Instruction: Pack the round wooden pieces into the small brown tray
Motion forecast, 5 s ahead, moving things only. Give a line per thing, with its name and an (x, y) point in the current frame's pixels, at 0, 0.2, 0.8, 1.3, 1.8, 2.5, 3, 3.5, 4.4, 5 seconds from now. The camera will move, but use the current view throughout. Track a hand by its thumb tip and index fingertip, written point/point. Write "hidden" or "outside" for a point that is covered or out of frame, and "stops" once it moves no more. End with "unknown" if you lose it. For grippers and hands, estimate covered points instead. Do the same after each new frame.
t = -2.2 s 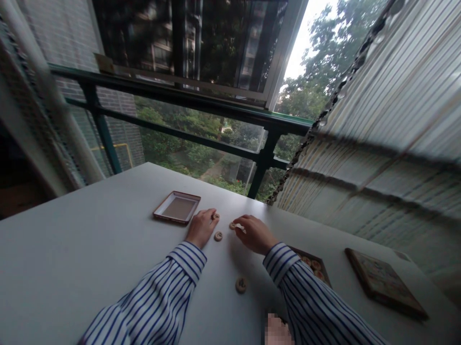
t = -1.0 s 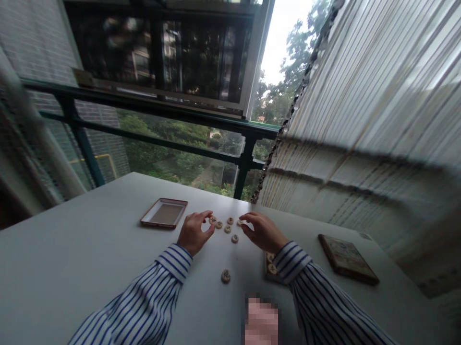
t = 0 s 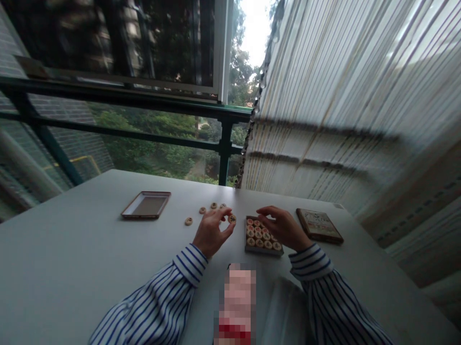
round wooden chess piece: (231, 218) (243, 222) (250, 231) (249, 233) (248, 231) (247, 231) (248, 232) (248, 231) (266, 226) (274, 229)
left hand: (232, 223)/(233, 211) (244, 228)/(244, 215) (250, 238)/(249, 227) (249, 240)/(245, 227) (247, 238)/(248, 229) (248, 236)/(247, 231) (249, 233)/(249, 232) (245, 231)/(245, 230) (247, 248)/(249, 235) (247, 247)/(250, 236)
right hand: (260, 217)/(256, 214) (262, 217)/(259, 219) (253, 230)/(252, 231) (252, 233)/(251, 234) (253, 232)/(248, 233) (252, 233)/(248, 233) (253, 232)/(248, 233) (250, 238)/(246, 229) (266, 230)/(261, 223) (275, 228)/(272, 225)

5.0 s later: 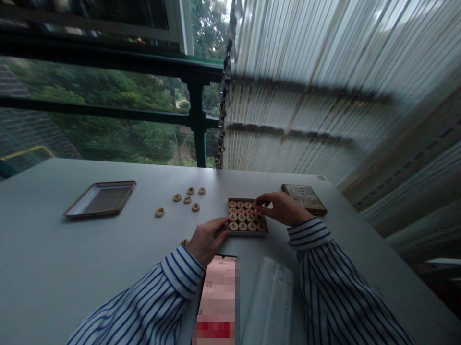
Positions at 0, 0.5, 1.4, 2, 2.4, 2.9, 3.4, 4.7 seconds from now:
left hand: (229, 232)/(232, 219) (229, 231)/(232, 219) (228, 232)/(232, 220) (228, 232)/(232, 220) (228, 232)/(232, 220) (228, 232)/(232, 220) (229, 232)/(232, 220) (189, 215)/(190, 212)
right hand: (259, 208)/(256, 205) (258, 210)/(256, 206) (259, 210)/(255, 207) (260, 212)/(255, 207) (261, 212)/(254, 207) (260, 211)/(254, 207) (260, 211)/(255, 206) (253, 199)/(248, 195)

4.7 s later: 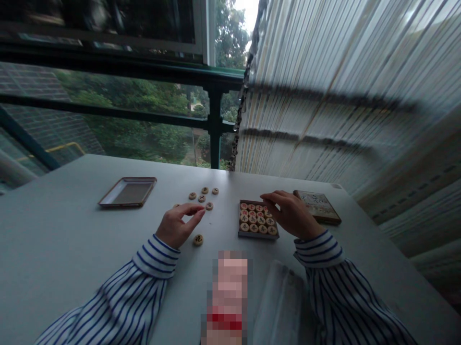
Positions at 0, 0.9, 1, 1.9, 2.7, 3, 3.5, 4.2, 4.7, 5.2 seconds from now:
round wooden chess piece: (198, 240) (198, 240) (199, 240) (202, 230) (209, 222) (215, 218) (240, 204) (245, 204) stops
left hand: (204, 213)/(205, 209) (199, 248)/(203, 231) (199, 248)/(203, 231) (203, 235)/(206, 225) (212, 227)/(212, 217) (219, 224)/(217, 213) (245, 210)/(242, 200) (244, 209)/(247, 203) (245, 209)/(247, 206) (244, 207)/(245, 206)
right hand: (266, 202)/(260, 198) (225, 233)/(219, 230) (224, 233)/(218, 231) (225, 236)/(219, 232) (247, 213)/(241, 208) (261, 204)/(255, 197) (269, 199)/(262, 194) (250, 209)/(246, 207) (250, 209)/(248, 207) (247, 213)/(246, 207)

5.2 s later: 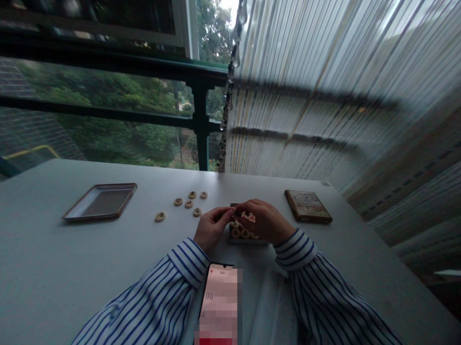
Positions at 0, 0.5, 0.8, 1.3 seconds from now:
round wooden chess piece: (235, 211) (250, 207) (254, 207) (253, 210)
right hand: (238, 219)/(236, 212) (251, 212)/(249, 205) (255, 212)/(252, 207) (252, 216)/(251, 211)

